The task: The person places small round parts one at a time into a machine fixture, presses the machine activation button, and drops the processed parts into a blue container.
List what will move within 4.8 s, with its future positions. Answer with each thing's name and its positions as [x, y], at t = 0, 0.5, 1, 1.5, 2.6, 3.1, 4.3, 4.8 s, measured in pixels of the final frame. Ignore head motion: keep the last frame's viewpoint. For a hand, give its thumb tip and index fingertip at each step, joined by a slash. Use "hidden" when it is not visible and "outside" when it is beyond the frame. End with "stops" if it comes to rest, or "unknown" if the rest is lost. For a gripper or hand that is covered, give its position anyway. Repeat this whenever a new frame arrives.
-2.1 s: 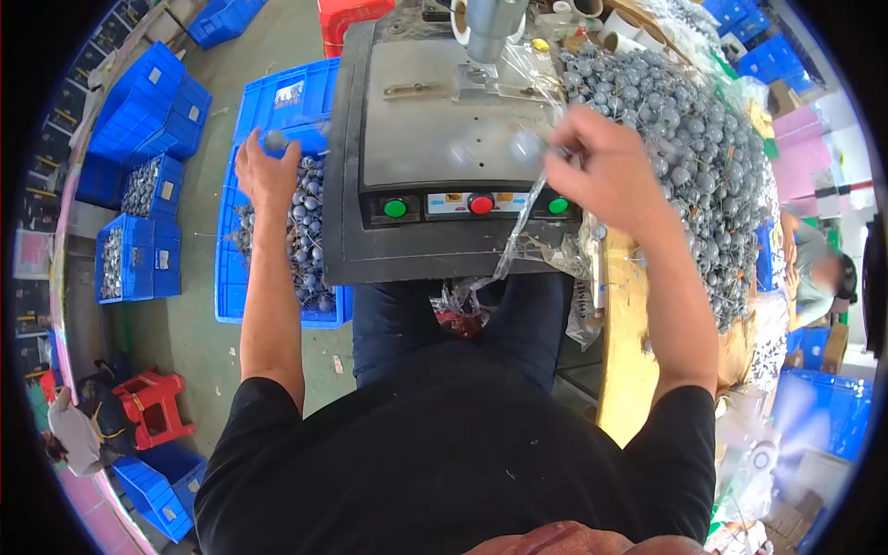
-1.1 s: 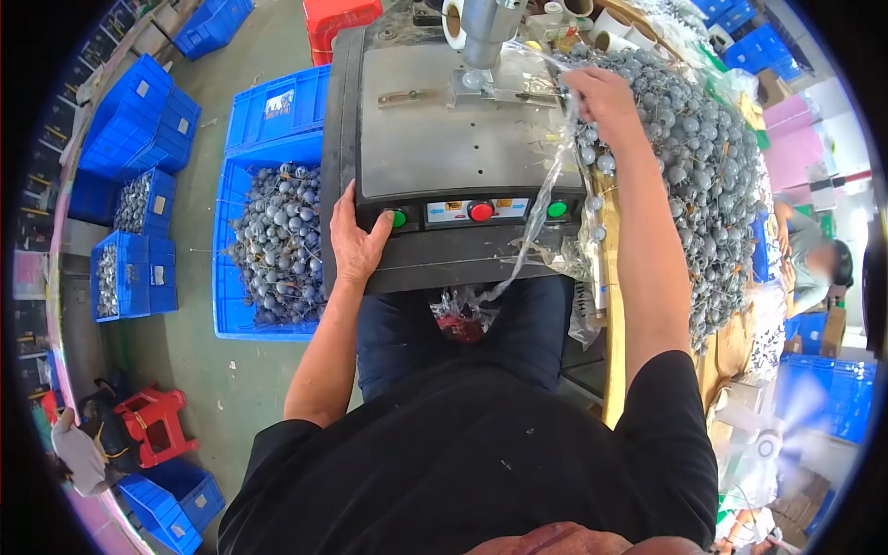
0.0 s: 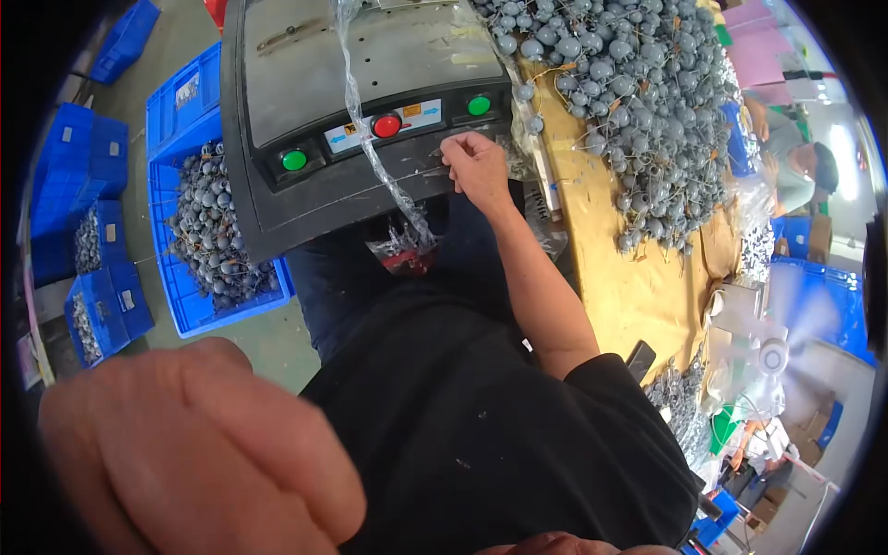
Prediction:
gray ball part with stem: outside outside outside outside outside outside [218, 84] hidden
gray ball part with stem: hidden hidden hidden hidden [755, 185] [766, 168] [742, 179] [457, 187]
clear plastic film strip: [358, 118] [358, 118] [358, 118] [358, 118] [363, 103] [423, 88] [326, 104] [326, 104]
left hand: [356, 548]/[439, 550] [411, 552]/[476, 541] [434, 352]/[457, 306] [293, 169]/[271, 157] [369, 52]/[344, 54] [500, 17]/[479, 22] [236, 85]/[201, 84] [312, 53]/[296, 67]
right hand: [444, 144]/[442, 147] [443, 147]/[442, 153] [452, 149]/[456, 136] [450, 148]/[485, 112] [765, 192]/[744, 175] [777, 179]/[766, 176] [763, 179]/[760, 183] [487, 185]/[502, 161]

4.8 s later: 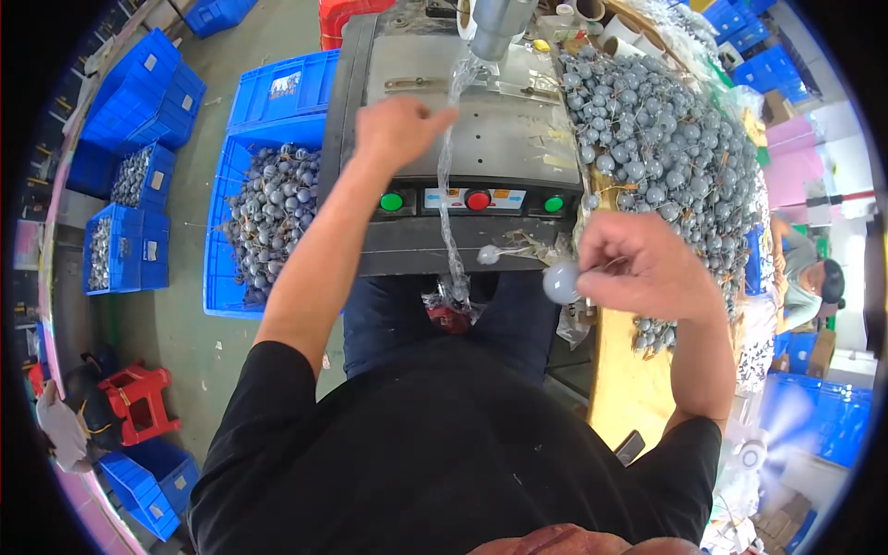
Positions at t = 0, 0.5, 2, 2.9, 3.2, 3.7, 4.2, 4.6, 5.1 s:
gray ball part with stem: [562, 283] [504, 190] [478, 72] [478, 72] [478, 72] [478, 72] [478, 72] [479, 69] [286, 118]
gray ball part with stem: hidden hidden hidden [689, 283] [745, 284] [773, 266] [785, 280] [801, 284] [792, 286]
clear plastic film strip: [445, 160] [550, 146] [437, 179] [445, 170] [445, 170] [461, 160] [549, 180] stops
left hand: [445, 117]/[422, 121] [522, 119]/[530, 157] [393, 206]/[354, 156] [394, 205]/[362, 160] [392, 149]/[365, 116] [486, 111]/[465, 110] [535, 111]/[513, 100] [500, 82]/[471, 59] [313, 114]/[281, 110]
right hand: [584, 287]/[594, 274] [526, 196]/[538, 184] [470, 188]/[477, 192] [683, 282]/[695, 277] [764, 270]/[759, 269] [791, 256]/[786, 254] [794, 268]/[791, 260] [790, 284]/[801, 259] [804, 272]/[799, 261]

